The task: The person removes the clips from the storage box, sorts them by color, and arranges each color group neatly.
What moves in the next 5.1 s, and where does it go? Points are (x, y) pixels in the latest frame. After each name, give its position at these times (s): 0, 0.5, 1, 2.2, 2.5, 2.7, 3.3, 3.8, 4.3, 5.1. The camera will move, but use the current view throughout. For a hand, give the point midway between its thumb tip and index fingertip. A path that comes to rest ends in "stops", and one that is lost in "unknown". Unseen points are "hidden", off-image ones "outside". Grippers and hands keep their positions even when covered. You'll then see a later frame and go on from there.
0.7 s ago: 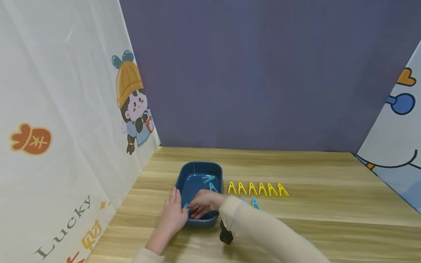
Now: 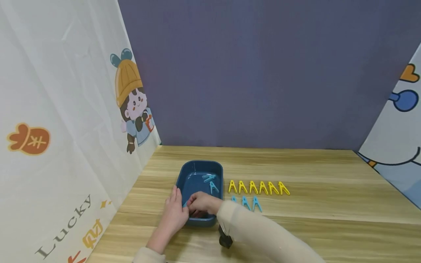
light blue clothespin: (192, 198) (194, 190) (213, 183) (240, 180) (247, 180) (250, 181) (262, 186) (266, 196) (266, 200) (268, 203)
right hand: (189, 211) (197, 190) (216, 183) (243, 180) (250, 181) (254, 181) (264, 187) (269, 196) (270, 200) (271, 203)

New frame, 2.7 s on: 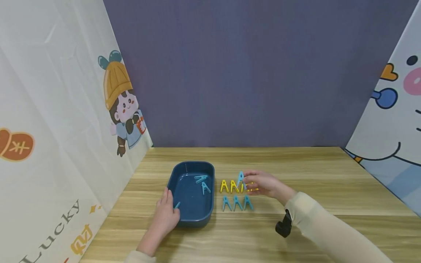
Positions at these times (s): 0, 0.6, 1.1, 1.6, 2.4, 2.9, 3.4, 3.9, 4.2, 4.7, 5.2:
light blue clothespin: (241, 180) (252, 185) (257, 194) (257, 198) (259, 201) stops
right hand: (245, 180) (255, 185) (260, 194) (262, 198) (262, 201) (262, 194) (243, 182) (214, 183) (197, 187) (186, 194) (175, 207)

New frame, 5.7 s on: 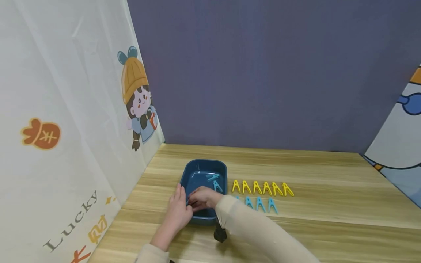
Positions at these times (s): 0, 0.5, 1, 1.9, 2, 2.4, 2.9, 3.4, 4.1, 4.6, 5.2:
light blue clothespin: hidden hidden hidden (197, 195) (197, 194) (199, 192) (201, 190) (203, 189) (210, 184) (221, 184) (240, 180)
right hand: (188, 202) (186, 203) (188, 205) (200, 191) (200, 191) (203, 188) (205, 184) (212, 186) (218, 186) (229, 187) (248, 187)

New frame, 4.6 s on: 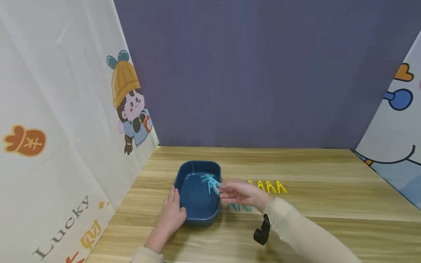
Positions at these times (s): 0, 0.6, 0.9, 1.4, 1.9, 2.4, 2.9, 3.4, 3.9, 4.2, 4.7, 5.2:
light blue clothespin: (214, 185) (233, 180) (244, 178) (256, 181) (269, 186) (273, 195) (276, 201) stops
right hand: (221, 188) (240, 186) (250, 186) (264, 190) (275, 196) (280, 202) (283, 209) (284, 210) (285, 211) (285, 211) (285, 209) (269, 189)

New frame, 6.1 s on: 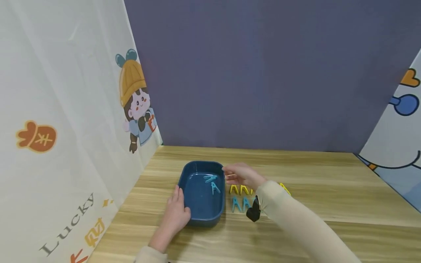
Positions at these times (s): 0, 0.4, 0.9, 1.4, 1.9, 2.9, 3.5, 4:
light blue clothespin: (215, 188) (215, 188) (215, 188) (210, 187) (209, 190) (202, 197) (198, 194) (201, 189)
right hand: (225, 171) (214, 172) (213, 180) (212, 181) (209, 185) (204, 198) (197, 192) (199, 187)

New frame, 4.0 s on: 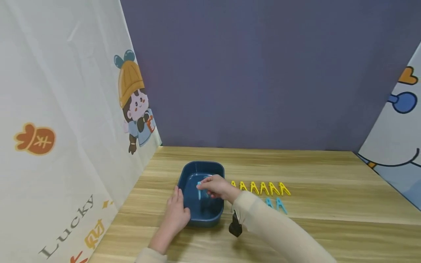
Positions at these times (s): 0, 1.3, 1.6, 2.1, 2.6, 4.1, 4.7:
light blue clothespin: (201, 189) (250, 175) (261, 175) (278, 181) (286, 190) (292, 204) (293, 205)
right hand: (199, 187) (249, 172) (261, 172) (278, 178) (287, 189) (295, 203) (295, 201)

